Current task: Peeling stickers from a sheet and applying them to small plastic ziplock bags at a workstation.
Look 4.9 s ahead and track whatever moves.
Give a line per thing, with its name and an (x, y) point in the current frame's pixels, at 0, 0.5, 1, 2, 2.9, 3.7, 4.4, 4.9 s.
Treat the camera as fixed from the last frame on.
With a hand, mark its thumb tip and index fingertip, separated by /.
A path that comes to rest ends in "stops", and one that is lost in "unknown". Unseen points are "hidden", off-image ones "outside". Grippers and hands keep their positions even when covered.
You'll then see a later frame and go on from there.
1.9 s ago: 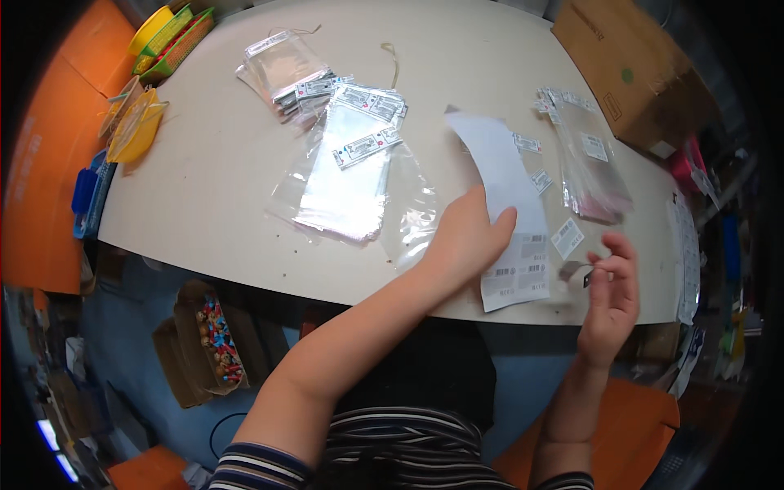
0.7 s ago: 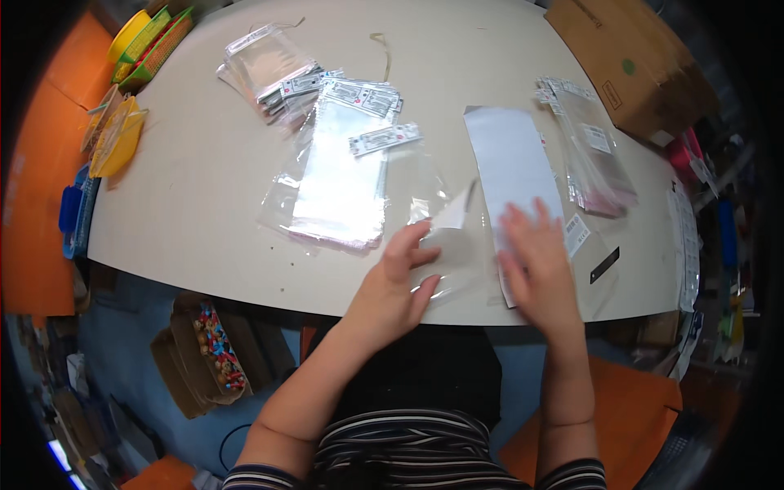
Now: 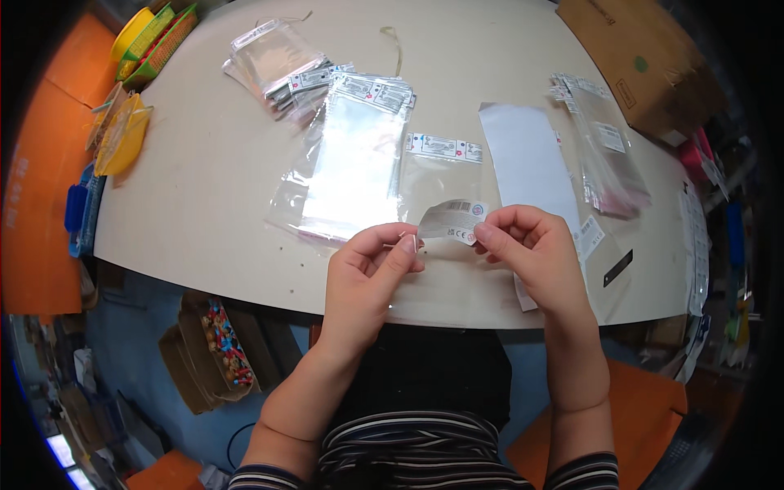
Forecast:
white sticker backing sheet: (534, 196) (534, 196) (534, 196) (534, 196) (534, 196) (517, 204) (468, 218) (456, 222)
barcode sticker: (451, 222) (434, 216) (432, 207) (437, 206) (456, 227) (502, 216) (533, 209) (531, 216)
barcode sticker: hidden hidden hidden hidden hidden (516, 274) (456, 299) (450, 313)
barcode sticker: (564, 243) (564, 243) (564, 243) (564, 243) (564, 243) (551, 247) (496, 263) (496, 267)
barcode sticker: (568, 273) (568, 273) (568, 273) (568, 273) (568, 273) (561, 272) (501, 299) hidden
clear plastic bag with printed header: (441, 218) (441, 218) (441, 218) (441, 218) (433, 209) (594, 222) (525, 199) (530, 211)
left hand: (407, 239)/(415, 231) (414, 235)/(407, 235) (413, 238)/(404, 242) (413, 243)/(410, 225) (414, 264)/(387, 219) (478, 295)/(503, 273) (415, 311)/(438, 294) (425, 313)/(398, 267)
right hand: (480, 228)/(476, 226) (463, 227)/(466, 239) (463, 232)/(467, 242) (464, 241)/(478, 232) (476, 253)/(477, 231) (647, 256)/(653, 244) (534, 254)/(542, 221) (483, 310)/(485, 283)

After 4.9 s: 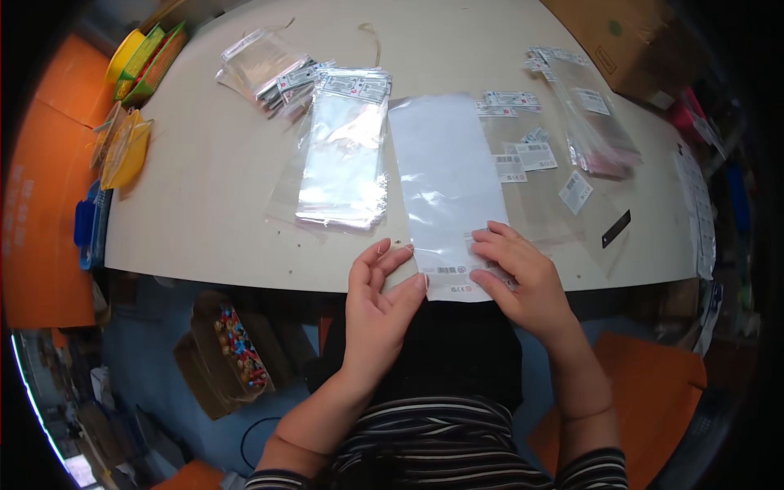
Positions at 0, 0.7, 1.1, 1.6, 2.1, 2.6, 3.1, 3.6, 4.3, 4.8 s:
white sticker backing sheet: (447, 196) (451, 196) (448, 190) (444, 185) (450, 182) (449, 180) (464, 184) (474, 181) (505, 153) (505, 153)
barcode sticker: (446, 282) (446, 282) (446, 267) (448, 256) (450, 256) (449, 258) (478, 272) (513, 286) (526, 138) (414, 160)
barcode sticker: (487, 232) (488, 237) (487, 232) (486, 226) (485, 221) (484, 220) (495, 229) (506, 219) (528, 200) (543, 187)
barcode sticker: hidden hidden hidden hidden hidden hidden hidden (508, 250) (531, 228) (547, 212)
clear plastic bag with printed header: hidden hidden hidden hidden hidden hidden hidden (343, 160) (425, 193) (423, 202)
clear plastic bag with printed header: hidden hidden hidden hidden hidden hidden hidden hidden (383, 177) (326, 172)
left hand: (419, 281)/(391, 240) (442, 259)/(441, 239) (439, 245)/(445, 228) (440, 234)/(436, 222) (442, 234)/(432, 215) (441, 230)/(434, 218) (440, 216)/(435, 220) (451, 211)/(445, 211) (474, 267)/(464, 232) (329, 225)/(336, 191)
right hand: (480, 279)/(479, 250) (473, 301)/(473, 287) (475, 267)/(481, 238) (472, 257)/(474, 238) (474, 251)/(476, 236) (475, 258)/(471, 246) (485, 280)/(485, 281) (502, 305)/(518, 278) (524, 205)/(548, 161) (457, 220)/(455, 161)

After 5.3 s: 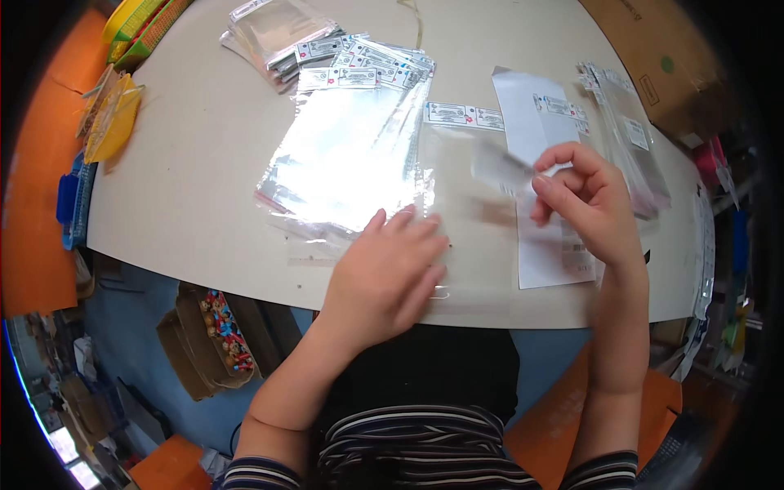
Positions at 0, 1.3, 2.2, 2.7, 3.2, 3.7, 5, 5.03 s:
white sticker backing sheet: (548, 175) (548, 175) (548, 175) (548, 175) (548, 175) (547, 171) (479, 200) (479, 199)
barcode sticker: (500, 165) (471, 210) (472, 211) (466, 215) (470, 209) (639, 176) (638, 214) (638, 214)
barcode sticker: (580, 218) (580, 218) (580, 218) (580, 218) (580, 218) (576, 210) (501, 257) (502, 256)
barcode sticker: (578, 256) (578, 256) (578, 256) (578, 256) (578, 256) (582, 242) (505, 295) (507, 293)
clear plastic bag with printed header: (466, 202) (466, 202) (466, 202) (460, 203) (465, 203) (633, 186) (635, 213) (635, 213)
left hand: (436, 272)/(445, 235) (448, 212)/(435, 191) (452, 217)/(439, 187) (438, 230)/(456, 187) (435, 228)/(449, 184) (534, 303)/(545, 255) (455, 324)/(470, 310) (455, 320)/(471, 309)
right hand: (537, 187)/(536, 163) (495, 196)/(500, 204) (488, 201)/(499, 203) (486, 237)/(488, 197) (484, 291)/(473, 266) (657, 228)/(662, 218) (545, 243)/(540, 230) (548, 239)/(541, 231)

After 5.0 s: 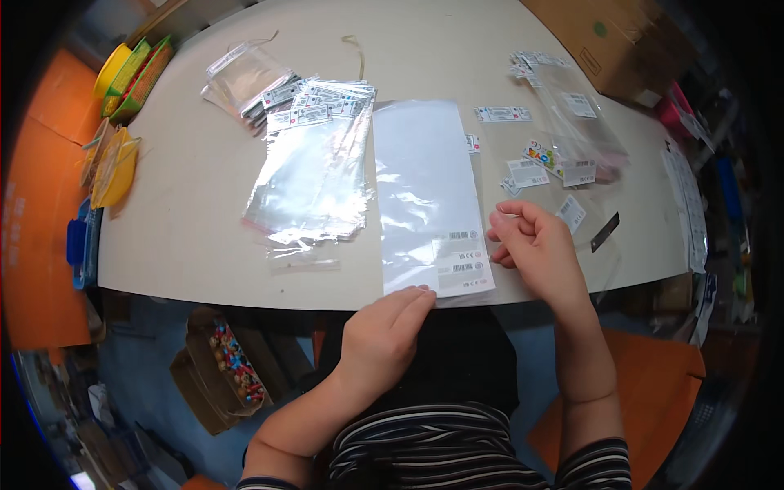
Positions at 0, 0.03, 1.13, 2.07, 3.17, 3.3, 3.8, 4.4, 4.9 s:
white sticker backing sheet: (429, 198) (428, 197) (427, 215) (437, 226) (468, 202) (467, 200) (442, 201) (461, 157) (459, 140)
barcode sticker: (454, 244) (454, 242) (475, 251) (462, 273) (543, 292) (551, 288) (560, 283) (530, 247) (524, 242)
barcode sticker: (461, 276) (460, 273) (469, 288) (463, 315) (494, 286) (495, 282) (478, 269) (500, 221) (501, 198)
clear plastic bag with printed header: (301, 190) (301, 190) (301, 190) (301, 190) (301, 190) (301, 190) (301, 190) (301, 190) (323, 189)
left hand: (421, 311)/(430, 295) (419, 307)/(430, 293) (432, 248)/(433, 234) (428, 243)/(433, 233) (436, 225)/(440, 221) (436, 223)/(439, 219) (425, 211)/(424, 206) (474, 241)/(458, 195) (366, 246)/(343, 219)
right hand: (492, 223)/(491, 214) (494, 218)/(491, 215) (488, 249)/(489, 217) (466, 266)/(465, 258) (558, 309)/(575, 310) (567, 306)/(583, 303) (568, 299)/(582, 295) (541, 281)/(560, 253) (530, 280)/(548, 249)

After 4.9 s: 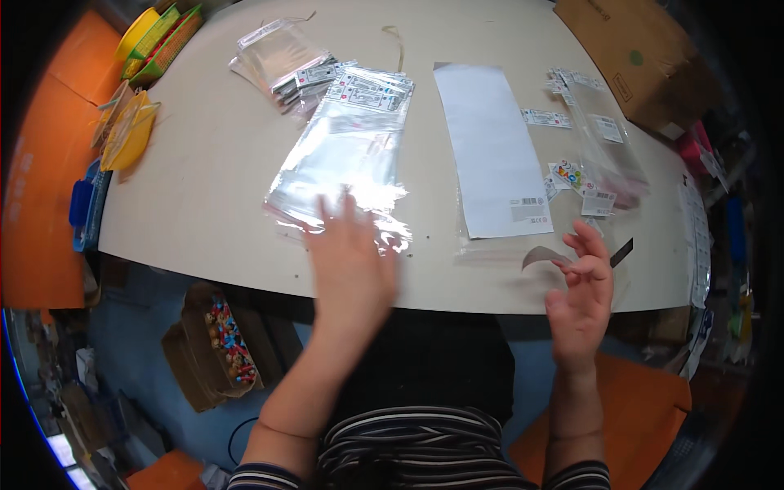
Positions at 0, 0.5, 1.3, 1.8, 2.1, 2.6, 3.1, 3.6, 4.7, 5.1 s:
white sticker backing sheet: (494, 149) (494, 149) (494, 149) (494, 149) (494, 149) (494, 149) (494, 149) (494, 149) (488, 154) (528, 147)
barcode sticker: (544, 256) (471, 291) (456, 225) (438, 227) (438, 230) (433, 234) (433, 235) (428, 234) hidden hidden
barcode sticker: (528, 209) (528, 209) (528, 209) (528, 209) (528, 209) (528, 209) (528, 209) (528, 209) (529, 207) (561, 174)
clear plastic bag with printed header: (349, 178) (421, 218) stops
left hand: (389, 241)/(368, 210) (437, 285)/(435, 256) (422, 242)/(416, 209) (403, 228)/(398, 221) (409, 232)/(402, 223) (408, 233)/(399, 226) (408, 234)/(401, 230) (402, 238)/(391, 211) (413, 261)/(413, 215) (417, 257)/(416, 212)
right hand: (548, 294)/(569, 267) (501, 301)/(504, 286) (477, 247)/(471, 222) (468, 225)/(467, 222) (462, 231)/(462, 239) (453, 238)/(457, 247) (452, 240)/(459, 249) (446, 239)/(463, 249) (520, 203)/(548, 169) (591, 162)/(595, 137)

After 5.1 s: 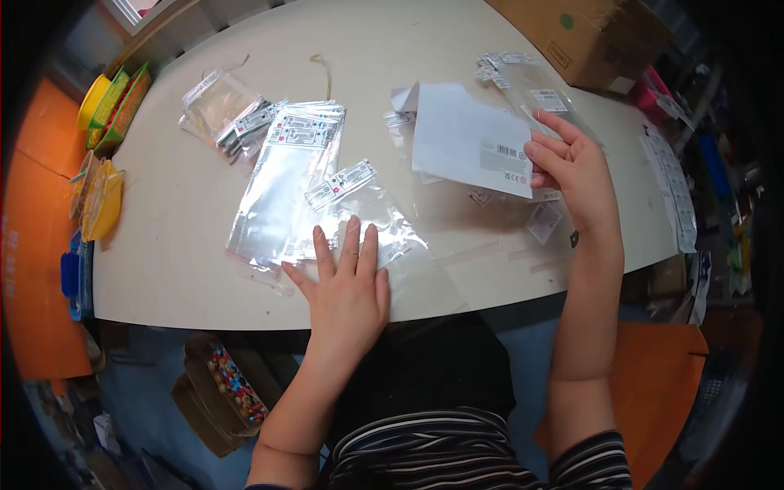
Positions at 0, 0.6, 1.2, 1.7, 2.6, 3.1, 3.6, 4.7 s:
white sticker backing sheet: (466, 141) (429, 218) (385, 217) (374, 215) (389, 215) (389, 211) stops
barcode sticker: (502, 160) (484, 257) (418, 286) (402, 282) (448, 307) (481, 301) (417, 283) (386, 263)
clear plastic bag with printed header: (375, 233) (439, 161) stops
left hand: (378, 273)/(368, 231) (364, 224)/(378, 216) (384, 277)/(383, 262) (385, 274)/(391, 266) (361, 258)/(373, 247) (365, 253)/(371, 245) (400, 287)/(383, 258) (365, 272)/(362, 262)
right hand: (530, 140)/(532, 114) (489, 214)/(482, 190) (435, 264)/(434, 243) (414, 286)/(409, 271) (473, 321)/(483, 314) (511, 307)/(523, 300) (457, 275)/(455, 268) (437, 286)/(434, 277)

